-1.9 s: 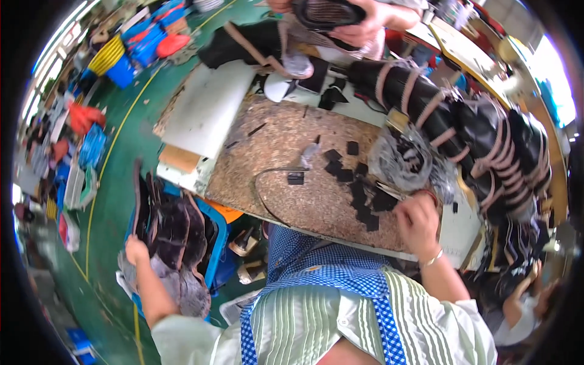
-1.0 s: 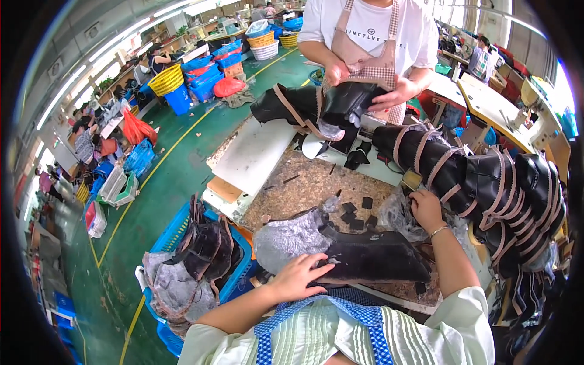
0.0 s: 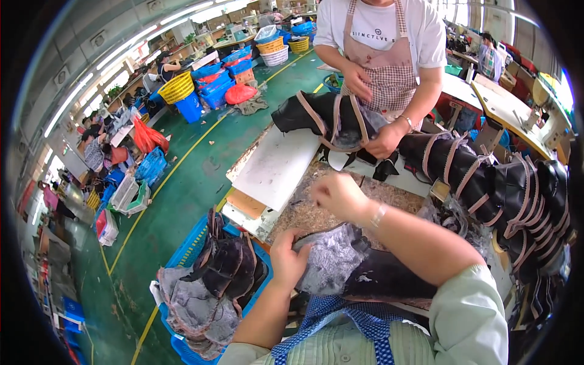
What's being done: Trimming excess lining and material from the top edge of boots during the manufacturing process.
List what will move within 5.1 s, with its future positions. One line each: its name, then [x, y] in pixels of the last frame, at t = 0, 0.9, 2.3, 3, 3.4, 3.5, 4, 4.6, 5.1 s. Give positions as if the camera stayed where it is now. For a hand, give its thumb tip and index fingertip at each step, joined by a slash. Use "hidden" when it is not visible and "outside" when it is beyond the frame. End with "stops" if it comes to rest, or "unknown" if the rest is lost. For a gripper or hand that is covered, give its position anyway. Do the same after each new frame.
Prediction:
black fur-lined boot upper: [358, 266] [365, 272] [361, 266] [363, 266] [381, 260] [389, 260] [392, 272] [370, 260] [363, 261]
left hand: [309, 245]/[302, 232] [355, 287]/[354, 285] [365, 272]/[366, 263] [361, 270]/[361, 263] [356, 276]/[354, 266] [356, 277]/[354, 264] [355, 274]/[356, 269] [365, 281]/[368, 274] [374, 277]/[380, 269]
right hand: [319, 195]/[321, 196] [367, 275]/[368, 273] [384, 263]/[384, 258] [368, 273]/[374, 258] [364, 272]/[362, 266] [363, 272]/[360, 270] [429, 304]/[444, 281] [396, 291]/[398, 286] [403, 276]/[405, 268]

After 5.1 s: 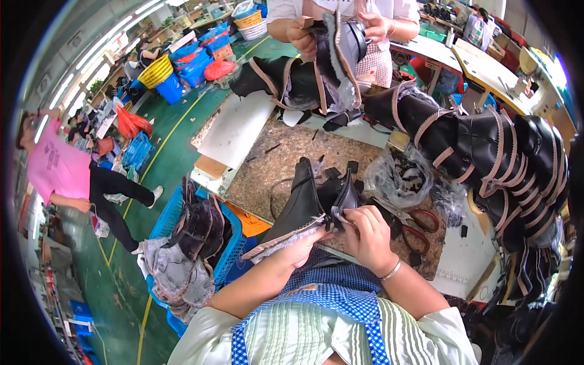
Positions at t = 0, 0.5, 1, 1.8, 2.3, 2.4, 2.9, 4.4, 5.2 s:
black fur-lined boot upper: [308, 208] [309, 207] [313, 218] [312, 212] [310, 214] [311, 216] [310, 225] [316, 207] [226, 81]
left hand: [325, 227]/[332, 219] [330, 224]/[332, 216] [338, 224]/[339, 213] [334, 231]/[333, 219] [330, 228]/[336, 219] [332, 231]/[334, 222] [338, 241]/[343, 220] [317, 172]/[312, 161] [201, 40]/[196, 38]
right hand: [350, 224]/[350, 215] [354, 214]/[354, 207] [360, 235]/[352, 239] [347, 224]/[347, 217] [347, 228]/[349, 219] [348, 233]/[350, 221] [355, 233]/[354, 227] [351, 169]/[349, 137] [339, 197]/[354, 177]

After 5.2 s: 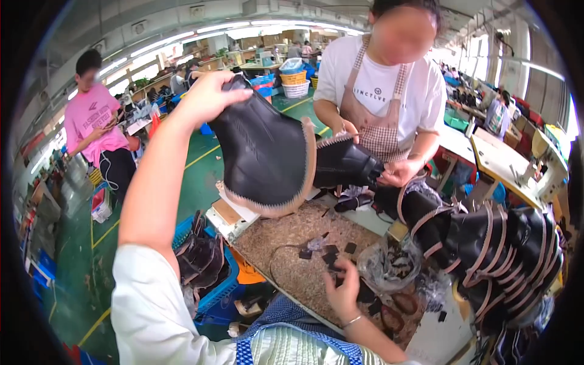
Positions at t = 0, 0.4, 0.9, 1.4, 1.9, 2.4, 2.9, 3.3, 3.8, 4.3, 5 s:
black fur-lined boot upper: [265, 151] [246, 161] [239, 172] [231, 182] [231, 183] [252, 190] [276, 201] [320, 231] [292, 312] [292, 303] [279, 311]
red-handled scissors: [391, 306] [391, 306] [391, 306] [391, 306] [391, 306] [391, 306] [391, 306] [391, 306] [391, 306] [387, 301] [375, 315]
left hand: [254, 110]/[250, 104] [248, 123]/[237, 116] [236, 132]/[239, 127] [219, 146]/[227, 139] [216, 152]/[230, 140] [256, 164]/[263, 146] [275, 175]/[279, 155] [300, 231]/[299, 199] [308, 297]/[325, 274] [307, 263]/[304, 274] [295, 296]/[316, 283]
right hand: [330, 267]/[347, 252] [319, 275]/[327, 261] [319, 279]/[326, 269] [319, 278]/[325, 272] [318, 278]/[324, 272] [323, 277]/[331, 264] [414, 333]/[404, 331] [384, 264]/[389, 248] [328, 306]/[337, 281] [396, 317]/[400, 299] [382, 327]/[395, 305]

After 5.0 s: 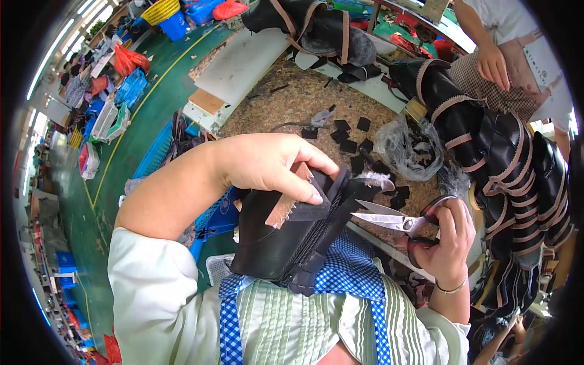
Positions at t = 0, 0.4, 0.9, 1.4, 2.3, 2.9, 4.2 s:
black fur-lined boot upper: [292, 228] [293, 230] [299, 228] [292, 218] [287, 215] [304, 189] [353, 153]
red-handled scissors: [409, 224] [408, 216] [396, 214] [407, 207] [433, 194] stops
left hand: [314, 204]/[337, 180] [314, 197]/[343, 178] [329, 200]/[368, 150] [329, 186]/[342, 166] [315, 186]/[333, 152] [328, 173]/[347, 140] [385, 147]/[381, 140]
right hand: [417, 242]/[436, 216] [415, 236]/[433, 210] [389, 246]/[401, 210] [409, 225]/[423, 209] [359, 183]/[368, 170] [367, 159]/[376, 154] [404, 130]/[410, 134]

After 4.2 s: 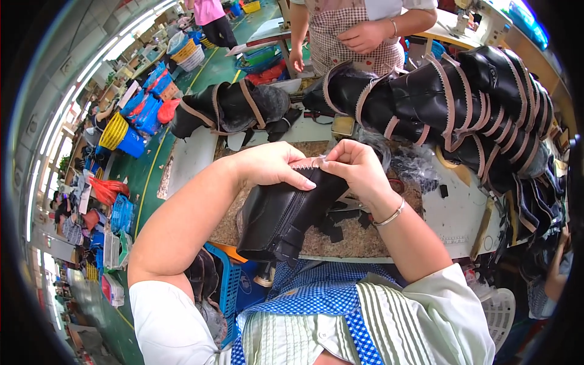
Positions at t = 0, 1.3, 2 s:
black fur-lined boot upper: [287, 210] [272, 241] [223, 175]
left hand: [309, 190]/[306, 184] [282, 226]/[277, 220] [213, 195]/[216, 181]
right hand: [321, 163]/[328, 162] [401, 150]/[390, 143] [260, 127]/[273, 116]

